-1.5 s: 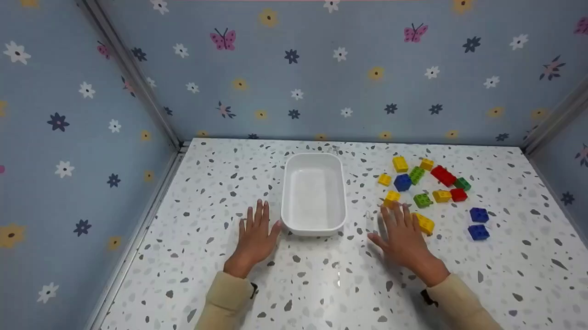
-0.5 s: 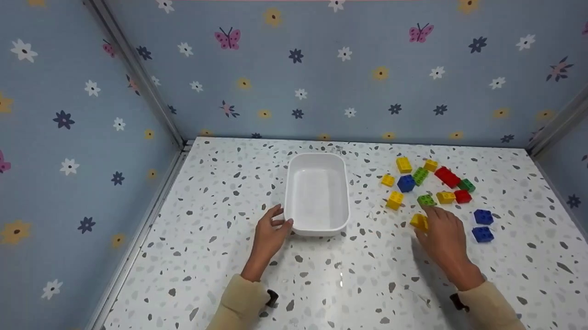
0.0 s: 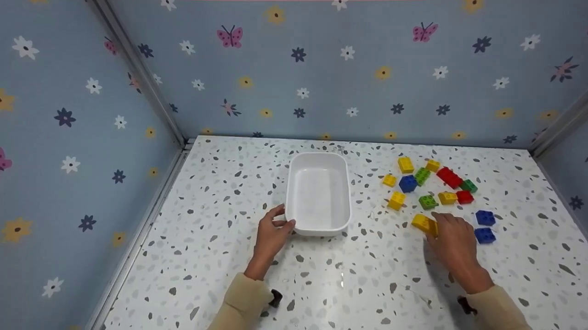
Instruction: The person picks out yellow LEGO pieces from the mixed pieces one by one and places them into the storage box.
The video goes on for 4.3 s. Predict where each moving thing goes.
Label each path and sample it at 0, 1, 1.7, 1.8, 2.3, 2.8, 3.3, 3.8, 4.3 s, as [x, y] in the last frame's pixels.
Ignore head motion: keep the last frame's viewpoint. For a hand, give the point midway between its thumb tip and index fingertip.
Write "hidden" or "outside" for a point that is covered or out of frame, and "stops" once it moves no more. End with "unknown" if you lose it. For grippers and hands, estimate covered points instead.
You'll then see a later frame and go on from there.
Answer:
long yellow LEGO brick: [424, 224] [424, 224] [421, 220] [420, 220] [416, 214] [407, 206] [396, 199] [383, 198] [375, 196]
right hand: [421, 219] [424, 223] [421, 220] [419, 219] [416, 213] [407, 205] [395, 199] [383, 197] [374, 194]

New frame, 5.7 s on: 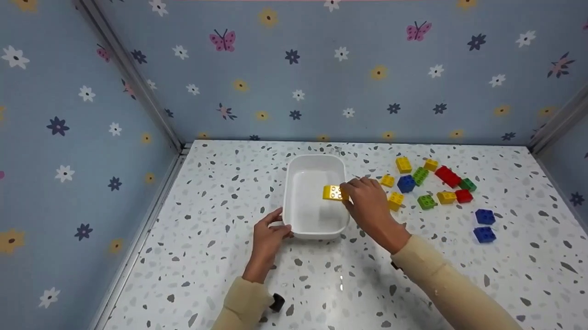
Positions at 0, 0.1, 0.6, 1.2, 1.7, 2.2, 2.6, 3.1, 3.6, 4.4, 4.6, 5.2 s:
long yellow LEGO brick: [334, 192] [333, 194] [324, 197] [316, 200] [311, 202] [305, 206] [303, 211] stops
right hand: [335, 191] [334, 192] [325, 193] [315, 196] [311, 197] [306, 198] [303, 199] [302, 201] [301, 205] [306, 205] [308, 202] [322, 195]

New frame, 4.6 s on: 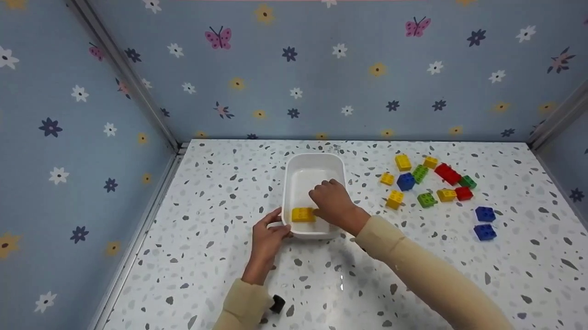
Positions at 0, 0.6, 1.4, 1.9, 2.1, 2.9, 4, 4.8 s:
right hand: [308, 201] [321, 194] [346, 195] [362, 196] [370, 196] [391, 196] stops

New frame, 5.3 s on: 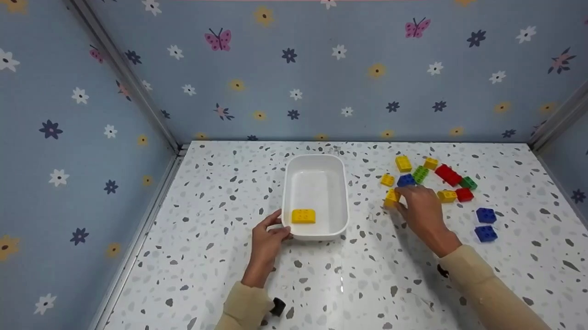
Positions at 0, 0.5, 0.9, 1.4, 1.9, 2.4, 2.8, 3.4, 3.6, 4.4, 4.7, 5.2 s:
medium yellow LEGO brick: [392, 198] [387, 194] [382, 191] [376, 189] [367, 185] [358, 185] [347, 186] [338, 191] [335, 192] [329, 199] [327, 202] [325, 206]
right hand: [387, 193] [381, 190] [376, 188] [370, 185] [361, 181] [351, 181] [342, 182] [333, 188] [330, 189] [324, 195] [322, 197] [321, 201]

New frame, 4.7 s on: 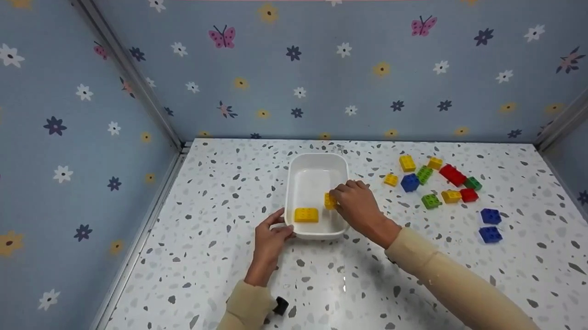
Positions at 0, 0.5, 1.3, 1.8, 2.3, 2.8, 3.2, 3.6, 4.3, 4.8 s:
right hand: [325, 196] [324, 200] [324, 201] [326, 202] [326, 203] [340, 190] [356, 187] [367, 187] [380, 184] [386, 181]

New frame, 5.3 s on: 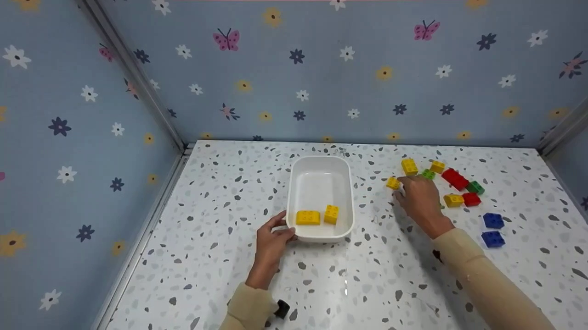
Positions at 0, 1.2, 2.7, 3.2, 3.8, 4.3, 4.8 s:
small yellow LEGO brick: [392, 183] [392, 182] [391, 183] [391, 184] [385, 184] [381, 185] [375, 184]
right hand: [390, 181] [388, 178] [388, 180] [387, 179] [382, 180] [377, 182] [370, 182]

